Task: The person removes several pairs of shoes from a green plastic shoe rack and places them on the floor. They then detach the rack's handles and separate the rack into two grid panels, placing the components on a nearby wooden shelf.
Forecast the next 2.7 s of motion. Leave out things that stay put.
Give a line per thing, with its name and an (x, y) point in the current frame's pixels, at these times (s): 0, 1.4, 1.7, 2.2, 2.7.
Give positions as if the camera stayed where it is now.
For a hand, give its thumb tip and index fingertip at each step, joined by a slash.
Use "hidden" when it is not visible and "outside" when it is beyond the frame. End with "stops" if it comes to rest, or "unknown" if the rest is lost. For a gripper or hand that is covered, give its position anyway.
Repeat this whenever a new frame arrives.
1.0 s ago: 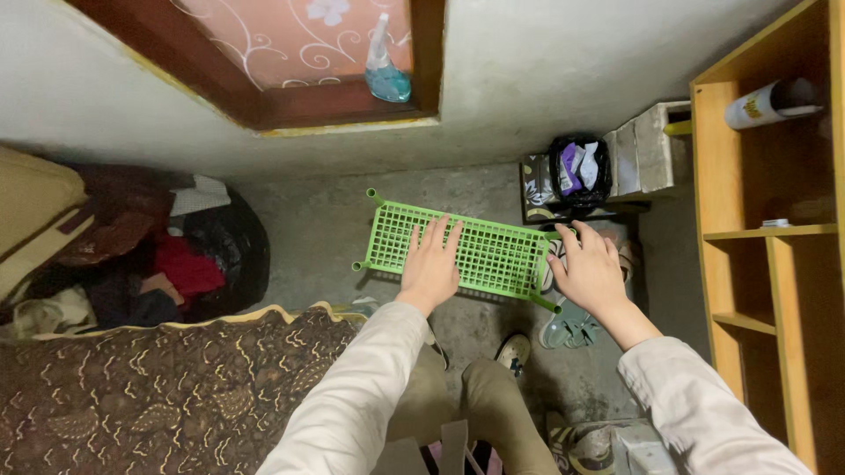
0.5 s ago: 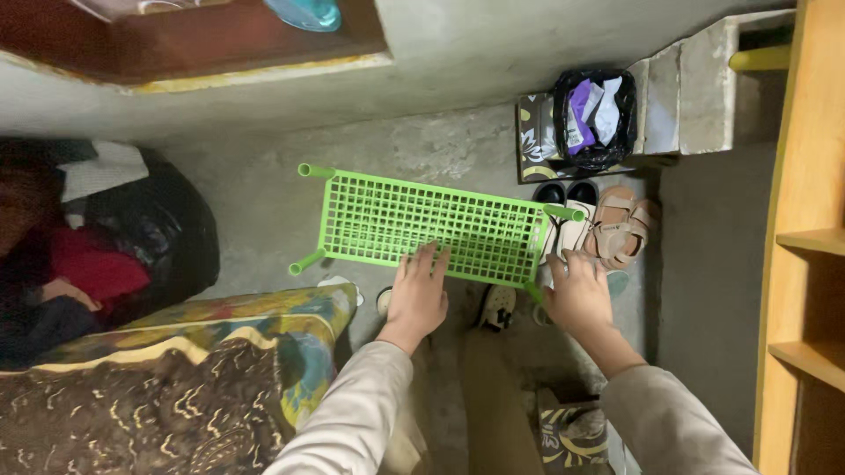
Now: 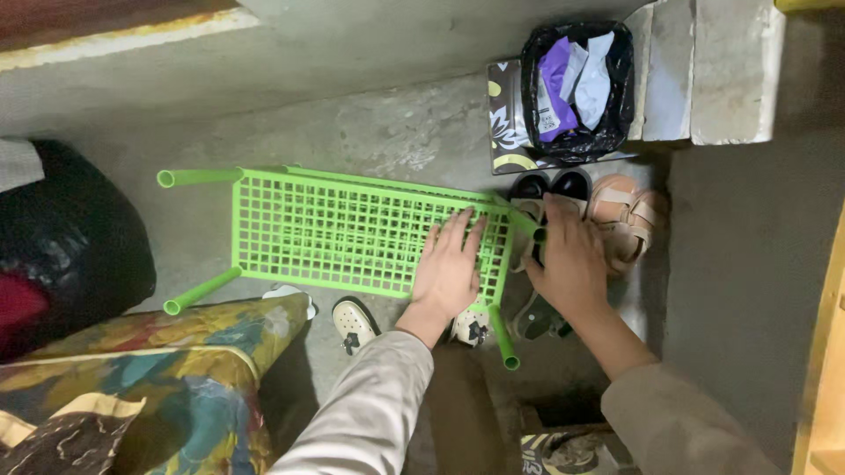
left hand: (471, 275)/(477, 220) (484, 255)/(507, 207) (486, 254)/(507, 206) (485, 250)/(506, 205) (477, 247)/(503, 202)
right hand: (527, 258)/(549, 198) (516, 224)/(514, 215) (514, 222)/(521, 217) (509, 219)/(524, 217) (508, 213)/(519, 208)

